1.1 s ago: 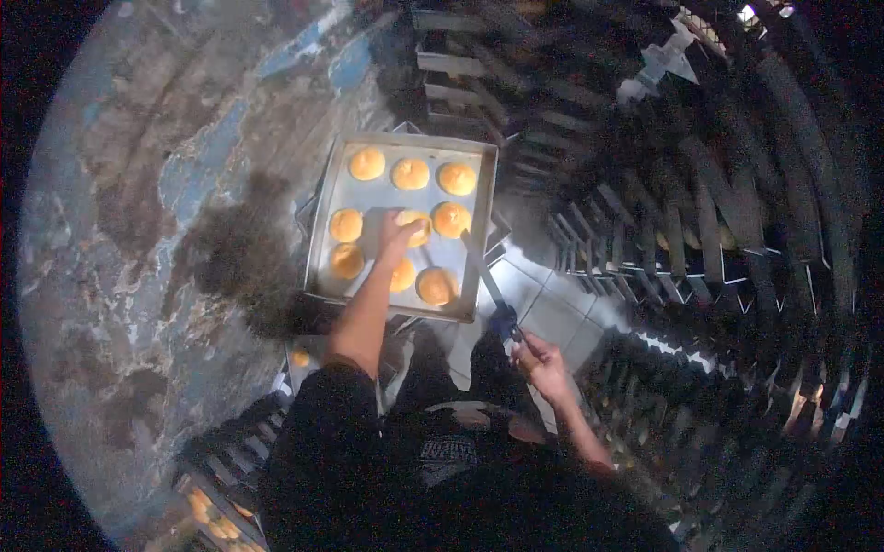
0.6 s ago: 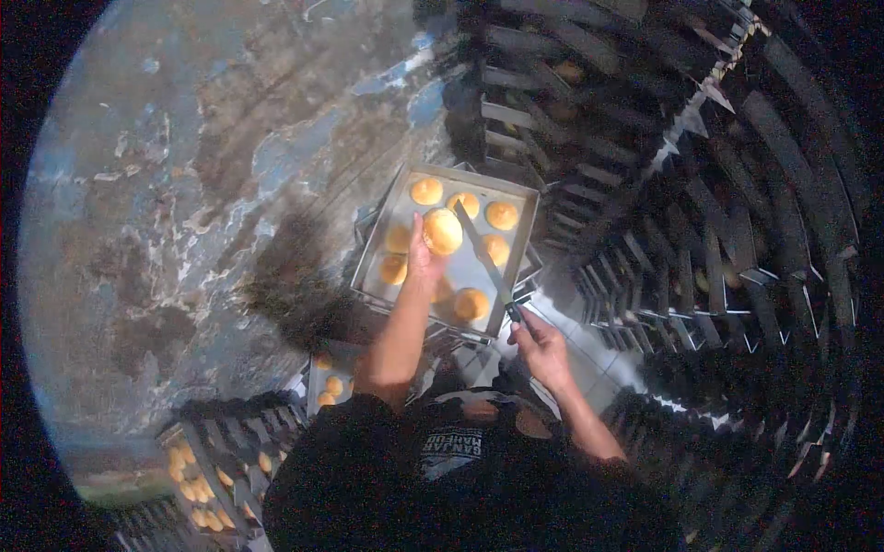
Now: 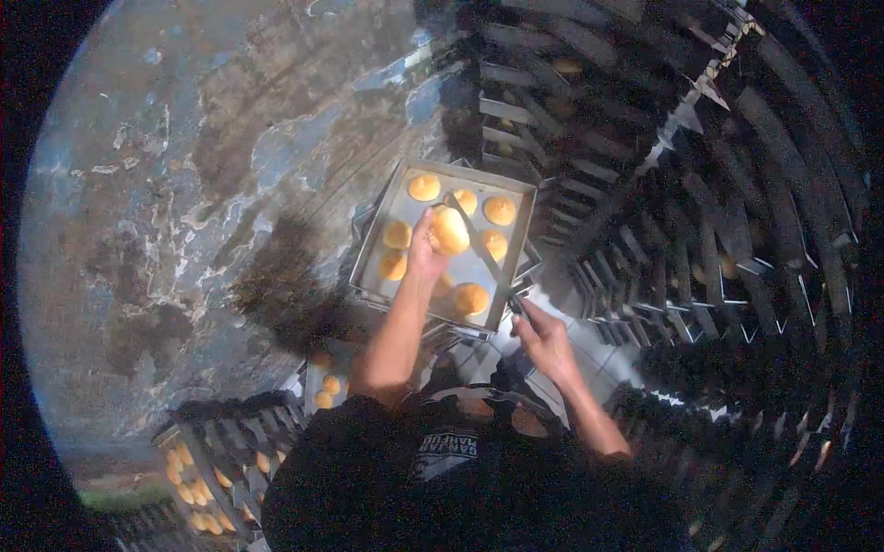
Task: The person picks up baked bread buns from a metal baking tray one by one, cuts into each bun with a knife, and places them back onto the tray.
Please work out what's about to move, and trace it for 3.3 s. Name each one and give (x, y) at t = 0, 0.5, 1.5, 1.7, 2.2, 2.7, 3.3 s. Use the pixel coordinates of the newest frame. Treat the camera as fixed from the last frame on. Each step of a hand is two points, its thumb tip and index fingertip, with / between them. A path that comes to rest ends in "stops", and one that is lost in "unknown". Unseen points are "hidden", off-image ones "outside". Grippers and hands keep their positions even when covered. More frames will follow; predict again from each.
long knife with dark handle: (492, 265) (498, 277) (488, 273) (484, 273) (458, 273) (532, 337) (546, 280)
round golden bread bun: (447, 230) (455, 247) (467, 256) (465, 259) (451, 262) (424, 246) (424, 246)
left hand: (426, 211)/(441, 207) (447, 221)/(450, 218) (458, 233)/(465, 232) (454, 235)/(460, 232) (435, 241)/(443, 242) (474, 217)/(467, 216) (491, 229)/(490, 229)
right hand: (518, 320)/(521, 298) (527, 329)/(527, 314) (509, 305)/(508, 292) (503, 299)/(500, 284) (468, 288)/(463, 285) (548, 364)/(543, 366) (558, 319)/(556, 314)

